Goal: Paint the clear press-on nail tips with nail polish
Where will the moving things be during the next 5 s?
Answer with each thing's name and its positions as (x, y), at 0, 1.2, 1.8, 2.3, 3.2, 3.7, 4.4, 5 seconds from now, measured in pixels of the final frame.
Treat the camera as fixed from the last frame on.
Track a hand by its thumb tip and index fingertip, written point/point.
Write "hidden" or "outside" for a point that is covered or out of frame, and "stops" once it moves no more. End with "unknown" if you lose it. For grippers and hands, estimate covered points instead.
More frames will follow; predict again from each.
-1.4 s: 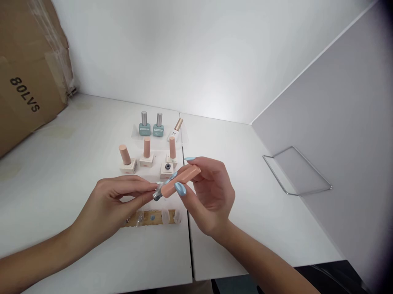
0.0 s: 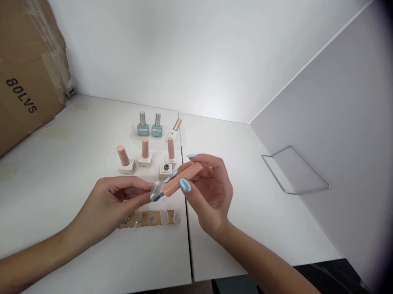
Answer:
peach nail polish brush cap: (181, 180) (185, 162) (184, 165) (178, 183) (182, 171) (176, 183) (175, 182) (186, 173)
right hand: (180, 180)/(191, 162) (188, 160)/(195, 153) (185, 164)/(193, 155) (177, 184)/(190, 166) (180, 173)/(192, 157) (175, 184)/(188, 164) (173, 183)/(185, 165) (185, 174)/(197, 157)

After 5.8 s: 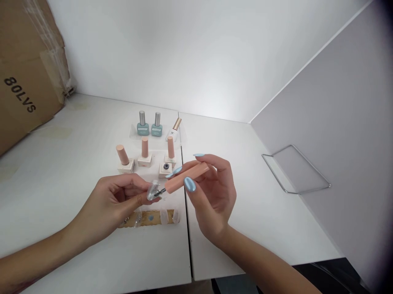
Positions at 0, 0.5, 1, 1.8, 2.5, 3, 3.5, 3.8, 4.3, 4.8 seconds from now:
peach nail polish brush cap: (184, 178) (189, 163) (180, 176) (179, 178) (177, 181) (192, 165) (181, 171) (187, 166) (177, 181) (188, 165)
clear press-on nail tip on a small holder: (153, 189) (152, 192) (153, 191) (155, 191) (156, 192) (160, 194) (161, 194) (160, 194) (158, 194) (157, 191)
left hand: (159, 194)/(154, 196) (160, 196)/(152, 201) (161, 197)/(154, 200) (156, 191)/(157, 195) (153, 190)/(161, 191) (153, 194)/(160, 194) (154, 193)/(162, 195) (152, 194)/(161, 195) (156, 191)/(162, 196) (154, 192)/(157, 193)
right hand: (185, 179)/(196, 160) (191, 163)/(199, 155) (179, 179)/(191, 161) (179, 182)/(191, 163) (177, 185)/(190, 165) (190, 168)/(201, 153) (179, 172)/(190, 156) (187, 167)/(197, 153) (175, 183)/(186, 165) (189, 165)/(198, 153)

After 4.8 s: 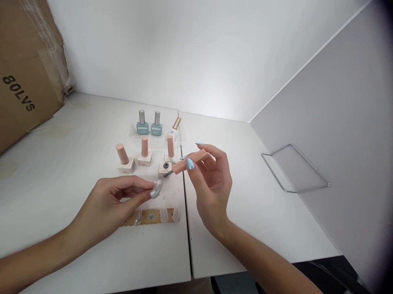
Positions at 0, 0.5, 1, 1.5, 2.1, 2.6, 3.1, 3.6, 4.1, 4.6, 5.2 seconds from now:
peach nail polish brush cap: (187, 163) (183, 166) (180, 175) (183, 161) (192, 164) (182, 176) (180, 171) (184, 174) (183, 164) (177, 178) (188, 166)
left hand: (154, 190)/(156, 191) (157, 191)/(156, 193) (158, 188)/(153, 193) (158, 193)/(149, 197) (159, 189)/(153, 193) (151, 187)/(153, 188) (152, 189)/(157, 190) (151, 189)/(157, 188) (151, 191)/(158, 191) (153, 188)/(154, 190) (155, 190)/(153, 195)
right hand: (188, 163)/(197, 150) (183, 167)/(192, 153) (179, 175)/(191, 158) (185, 160)/(194, 152) (195, 163)/(206, 152) (180, 178)/(195, 159) (180, 173)/(192, 157) (184, 175)/(198, 157) (182, 165)/(194, 150) (176, 180)/(188, 162) (188, 165)/(198, 153)

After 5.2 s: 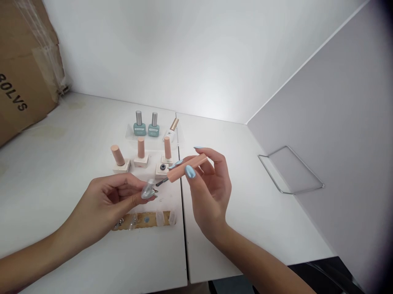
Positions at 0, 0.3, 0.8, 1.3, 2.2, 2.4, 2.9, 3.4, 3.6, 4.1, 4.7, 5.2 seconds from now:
peach nail polish brush cap: (185, 168) (176, 173) (188, 163) (187, 166) (179, 166) (185, 161) (178, 169) (178, 177) (176, 173) (180, 171) (184, 162) (188, 163)
left hand: (151, 193)/(149, 198) (152, 193)/(149, 198) (152, 193)/(147, 198) (143, 187)/(146, 184) (145, 191)/(152, 187) (145, 191)/(152, 187) (144, 190)/(149, 187) (152, 189)/(151, 190) (152, 187)/(152, 189) (153, 190)/(149, 193) (150, 192)/(146, 196) (146, 188)/(142, 190)
right hand: (185, 167)/(196, 154) (176, 173)/(186, 158) (192, 161)/(203, 153) (191, 165)/(201, 153) (181, 165)/(191, 153) (187, 158)/(196, 152) (178, 169)/(190, 155) (177, 178)/(190, 160) (176, 175)/(188, 159) (180, 172)/(192, 157) (186, 161)/(196, 153) (190, 164)/(202, 153)

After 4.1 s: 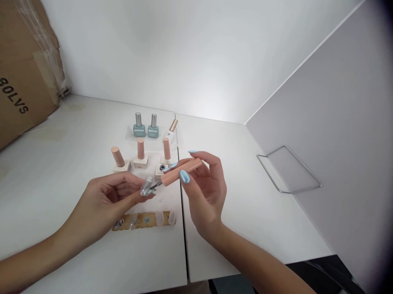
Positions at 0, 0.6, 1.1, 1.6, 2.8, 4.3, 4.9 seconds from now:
peach nail polish brush cap: (179, 172) (182, 164) (187, 165) (186, 168) (183, 163) (180, 160) (179, 159)
left hand: (153, 190)/(149, 193) (151, 192)/(146, 196) (146, 189)/(143, 191) (140, 190)/(143, 186) (142, 190)/(147, 188) (145, 190)/(143, 189) (147, 189)/(146, 189)
right hand: (179, 173)/(190, 159) (185, 162)/(194, 154) (189, 165)/(200, 155) (188, 167)/(200, 156) (185, 160)/(195, 152) (181, 155)/(191, 151) (179, 155)/(188, 151)

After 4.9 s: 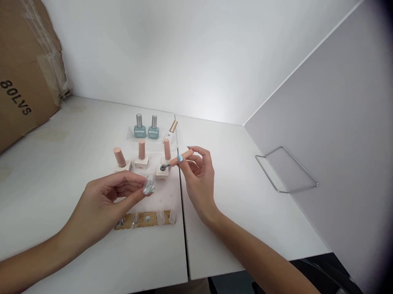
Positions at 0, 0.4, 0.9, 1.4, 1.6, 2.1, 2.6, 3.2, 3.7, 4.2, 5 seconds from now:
peach nail polish brush cap: (179, 158) (187, 157) (182, 161) (179, 166) (181, 165) (186, 167) (177, 179) (183, 166) (177, 179) (185, 166) (186, 164)
clear press-on nail tip on a small holder: (149, 185) (147, 185) (148, 184) (149, 186) (148, 189) (147, 188) (153, 191) (152, 195) (152, 193) (152, 194) (155, 194)
left hand: (150, 186)/(148, 187) (148, 187)/(148, 188) (148, 186)/(147, 186) (148, 188)/(149, 189) (151, 191)/(149, 192) (154, 192)/(150, 194) (150, 193)/(152, 197) (147, 196)/(148, 198) (153, 194)/(150, 198) (153, 196)/(150, 198) (148, 195)/(153, 195)
right hand: (179, 155)/(188, 151) (187, 154)/(196, 149) (186, 159)/(190, 140) (184, 164)/(188, 138) (186, 162)/(189, 137) (186, 160)/(190, 162) (169, 179)/(187, 170) (179, 158)/(191, 164) (169, 176)/(187, 169) (181, 158)/(193, 165) (179, 158)/(195, 162)

